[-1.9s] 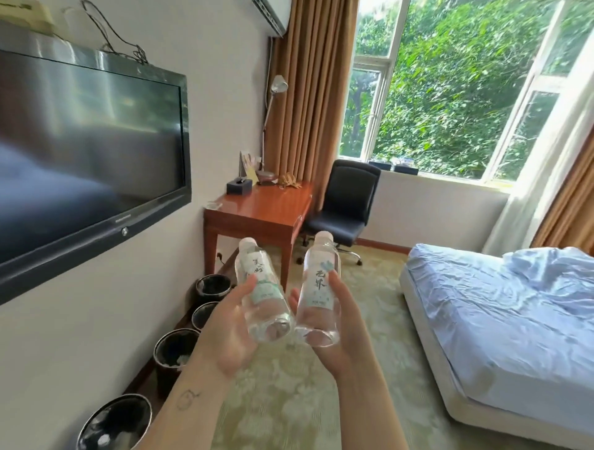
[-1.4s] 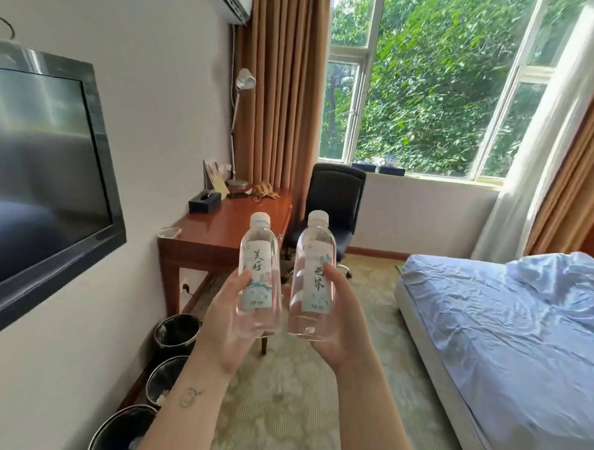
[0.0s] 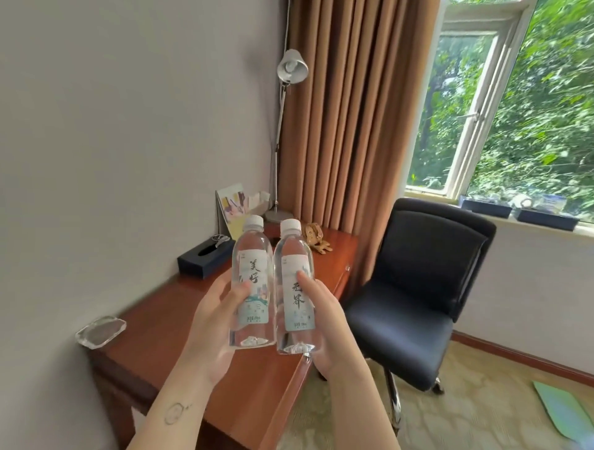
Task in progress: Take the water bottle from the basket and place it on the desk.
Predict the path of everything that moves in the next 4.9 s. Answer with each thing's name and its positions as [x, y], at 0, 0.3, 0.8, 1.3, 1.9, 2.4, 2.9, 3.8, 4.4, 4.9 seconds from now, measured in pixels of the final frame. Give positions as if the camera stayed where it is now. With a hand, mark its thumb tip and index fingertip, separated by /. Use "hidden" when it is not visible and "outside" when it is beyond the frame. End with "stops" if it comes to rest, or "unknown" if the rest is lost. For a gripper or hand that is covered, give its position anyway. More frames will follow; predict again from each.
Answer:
clear water bottle with white cap: [252, 284] [277, 246] [237, 239] [159, 257] [135, 285] [123, 290] [125, 286] hidden hidden hidden
clear water bottle with white cap: [294, 289] [306, 243] [262, 233] [182, 247] [153, 274] [140, 279] [142, 275] hidden hidden hidden
left hand: [251, 284]/[249, 267] [280, 243]/[272, 237] [244, 232]/[231, 232] [168, 254]/[145, 252] [144, 288]/[123, 283] [132, 294]/[111, 287] [135, 291]/[104, 288] unknown
right hand: [290, 279]/[287, 283] [304, 235]/[299, 241] [260, 229]/[255, 232] [181, 247]/[179, 244] [155, 276]/[149, 268] [144, 284]/[143, 273] [142, 281]/[144, 266] unknown

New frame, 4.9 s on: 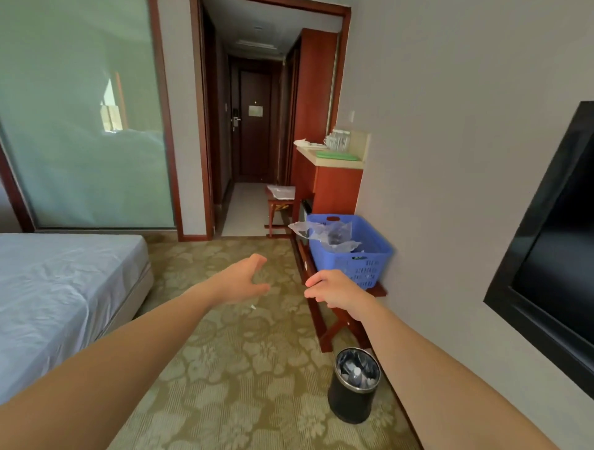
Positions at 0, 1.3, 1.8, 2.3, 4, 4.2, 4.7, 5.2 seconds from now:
clear water bottle with red-marked label: hidden hidden hidden hidden [342, 229] [346, 222] [352, 179] [335, 165]
clear water bottle with white cap: hidden hidden hidden hidden [354, 262] [363, 237] [364, 182] [339, 172]
translucent plastic bag: [327, 236] [327, 236] [327, 236] [340, 261] [335, 234] stops
left hand: [271, 286]/[266, 259] [316, 198]/[317, 193] [327, 212]/[330, 214] [333, 256]/[336, 259] [336, 230]/[337, 231] [341, 224]/[342, 224] [348, 182]/[352, 186] [326, 171]/[332, 174]
right hand: [304, 290]/[304, 285] [329, 198]/[329, 197] [335, 216]/[334, 218] [341, 258]/[341, 261] [350, 261]/[356, 264] [357, 238]/[363, 237] [363, 176]/[364, 184] [334, 170]/[344, 175]

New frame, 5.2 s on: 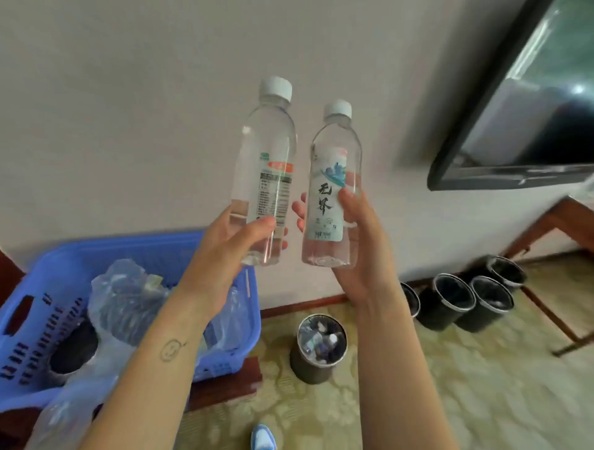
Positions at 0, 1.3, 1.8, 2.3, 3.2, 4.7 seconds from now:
clear water bottle with red-marked label: [264, 176] outside outside outside outside outside
clear water bottle with white cap: [332, 187] outside outside outside outside outside
left hand: [273, 223]/[280, 210] outside outside outside outside outside
right hand: [335, 193]/[319, 184] outside outside outside outside outside

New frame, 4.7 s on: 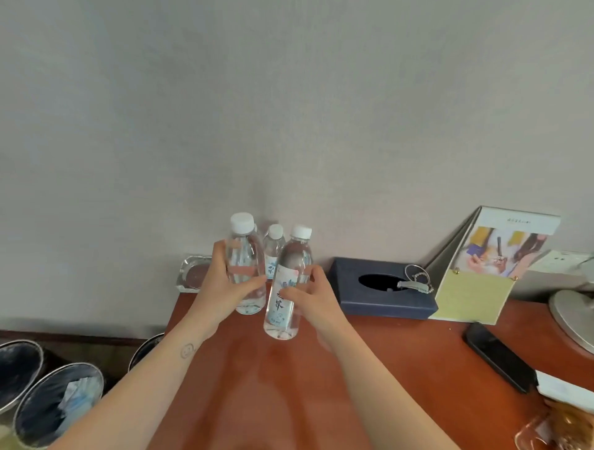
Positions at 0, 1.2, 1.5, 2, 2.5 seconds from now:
clear water bottle with white cap: [289, 284] [273, 275] stops
left hand: [267, 280]/[246, 247] [270, 276]/[234, 257] [250, 281]/[248, 255] [248, 276]/[249, 248] [251, 274]/[252, 245]
right hand: [279, 294]/[291, 272] [263, 287]/[278, 263] [262, 282]/[277, 262] stops

